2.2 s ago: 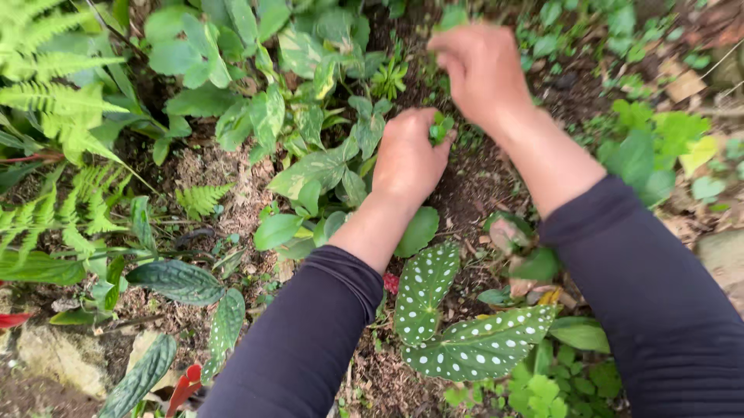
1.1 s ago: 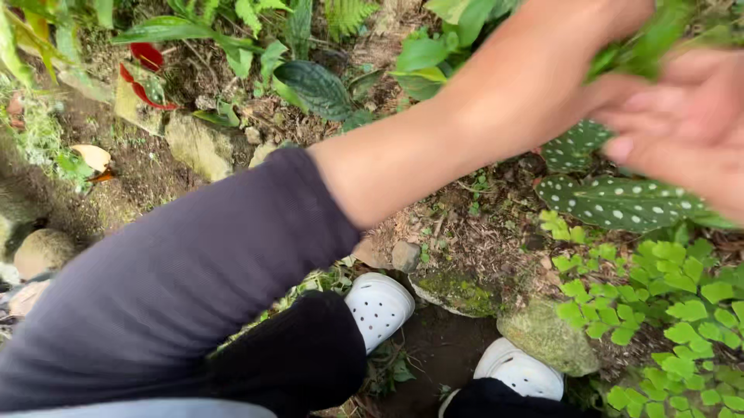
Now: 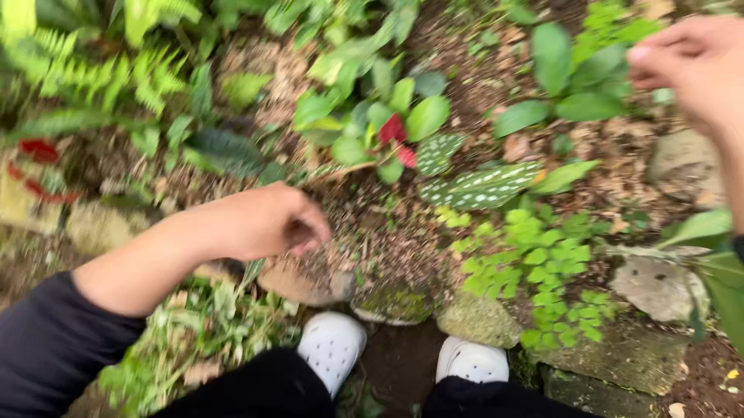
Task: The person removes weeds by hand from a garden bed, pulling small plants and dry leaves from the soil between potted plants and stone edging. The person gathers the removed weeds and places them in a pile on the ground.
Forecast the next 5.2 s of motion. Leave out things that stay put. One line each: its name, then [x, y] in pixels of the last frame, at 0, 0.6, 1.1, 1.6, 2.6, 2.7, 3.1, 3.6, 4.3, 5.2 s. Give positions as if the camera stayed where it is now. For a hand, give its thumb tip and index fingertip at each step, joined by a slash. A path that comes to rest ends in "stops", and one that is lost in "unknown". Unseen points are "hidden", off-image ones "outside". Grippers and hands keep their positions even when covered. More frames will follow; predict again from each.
bunch of leafy weeds: hidden hidden hidden hidden hidden hidden hidden [602, 34] outside [487, 33]
left hand: [304, 244]/[321, 242] [380, 228]/[384, 228] [358, 231]/[372, 226] [307, 288]/[312, 283] [531, 144]/[538, 110] [575, 128]/[594, 85] [537, 105]/[539, 67] [553, 113]/[551, 78] outside [491, 30]/[508, 16]
right hand: [642, 59]/[643, 53] [685, 40]/[684, 32] [630, 35]/[629, 27] [636, 11]/[639, 5] [599, 17]/[605, 6] [596, 45]/[603, 32] [597, 80]/[581, 44] [636, 29]/[618, 19] [578, 70]/[580, 57] [547, 107]/[547, 101]

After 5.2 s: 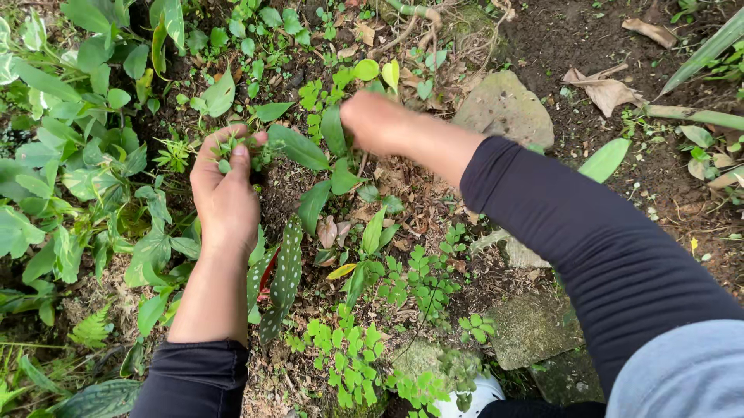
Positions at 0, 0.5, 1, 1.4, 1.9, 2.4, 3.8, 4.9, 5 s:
bunch of leafy weeds: [242, 151] [262, 148] [308, 109] [249, 120] [239, 149] [235, 152] [217, 204] [268, 200] [272, 194]
left hand: [242, 147]/[246, 128] [264, 147]/[271, 129] [330, 112]/[316, 63] [271, 131]/[274, 119] [269, 168]/[274, 159] [275, 152]/[267, 158] [247, 208]/[253, 213] [293, 212]/[287, 193] [300, 207]/[296, 180]
right hand: [363, 141]/[358, 137] [381, 90]/[373, 79] [308, 85]/[284, 46] [346, 134]/[333, 113] [367, 136]/[350, 139] [352, 95]/[348, 97] [358, 202]/[366, 197] [330, 197]/[322, 190] [316, 196]/[308, 187]

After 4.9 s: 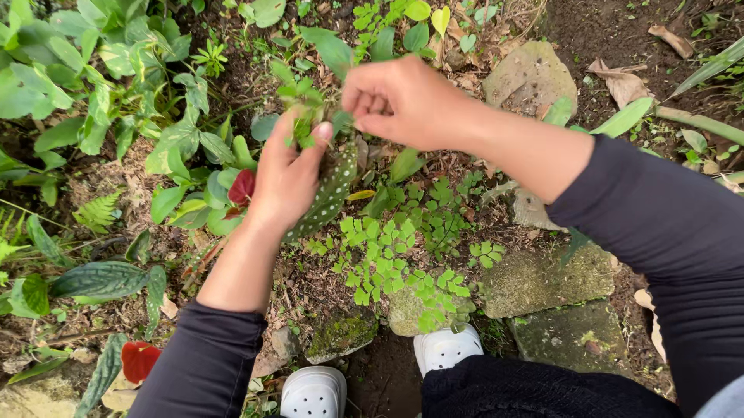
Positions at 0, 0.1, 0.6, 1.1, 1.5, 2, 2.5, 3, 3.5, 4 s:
bunch of leafy weeds: [306, 110] [315, 99] [343, 75] [248, 71] [295, 91] [307, 92] [330, 87] [342, 77] [365, 83] [357, 91]
left hand: [328, 126]/[323, 109] [340, 117]/[340, 92] [363, 89]/[366, 85] [274, 78]/[281, 90] [323, 100]/[322, 106] [335, 101]/[335, 103] [355, 94]/[358, 89] [367, 88]/[368, 90] [405, 100]/[386, 92] [397, 110]/[377, 101]
right hand: [364, 122]/[358, 112] [357, 109]/[352, 98] [431, 117]/[419, 105] [503, 166]/[503, 147] [513, 157]/[523, 142] [545, 105]/[530, 86] [426, 84]/[422, 75] [465, 19]/[467, 5] [484, 28]/[480, 11] [484, 42]/[485, 18]

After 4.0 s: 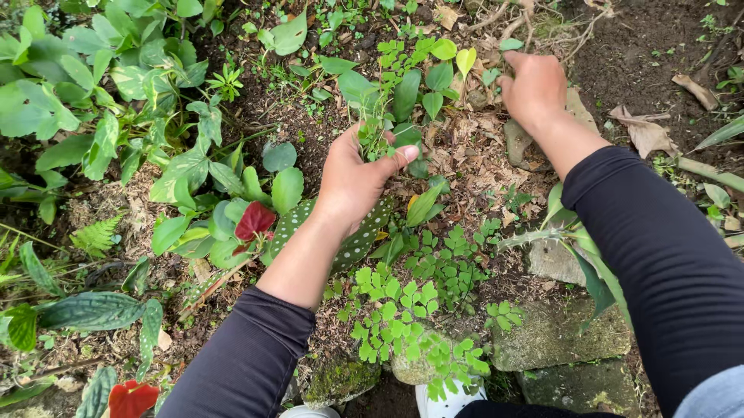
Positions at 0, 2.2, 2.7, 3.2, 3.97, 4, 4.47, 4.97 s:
bunch of leafy weeds: [374, 130] [236, 118] [271, 133] hidden hidden hidden hidden hidden
left hand: [415, 152]/[395, 141] [256, 124]/[259, 121] [284, 135]/[279, 117] [171, 409]/[175, 394] [225, 196]/[219, 175] [227, 195]/[221, 175] [294, 171]/[287, 155] [280, 131]/[276, 115]
right hand: [503, 79]/[506, 55] [342, 47]/[343, 45] [303, 144]/[288, 118] [361, 66]/[367, 65] [298, 49]/[296, 45] [304, 45]/[301, 41] [297, 85]/[288, 69] [328, 26]/[329, 21]

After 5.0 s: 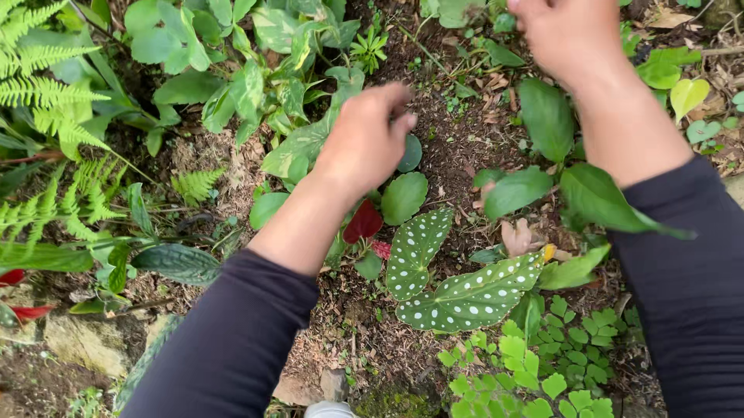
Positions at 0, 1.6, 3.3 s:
handful of thin weed sprigs: hidden [399, 73] [416, 83]
left hand: [412, 118]/[412, 97] [414, 70]/[409, 74] [438, 84]/[434, 84]
right hand: outside [487, 41]/[494, 21] [491, 65]/[501, 47]

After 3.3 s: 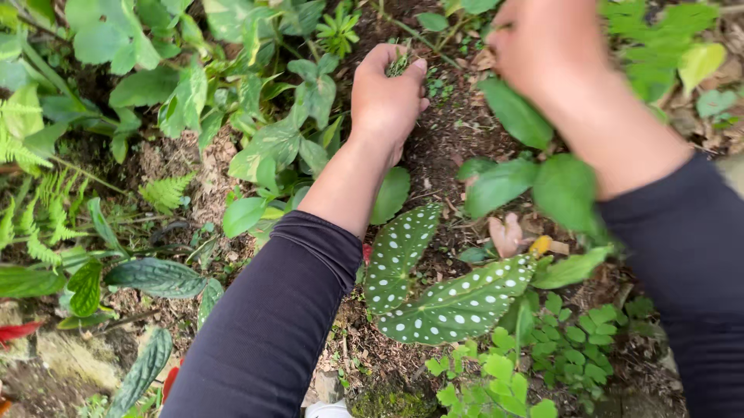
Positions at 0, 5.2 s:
handful of thin weed sprigs: [399, 63] [436, 114]
left hand: [423, 62]/[419, 62] [433, 80]/[448, 97]
right hand: [478, 37]/[489, 16] [466, 69]/[454, 69]

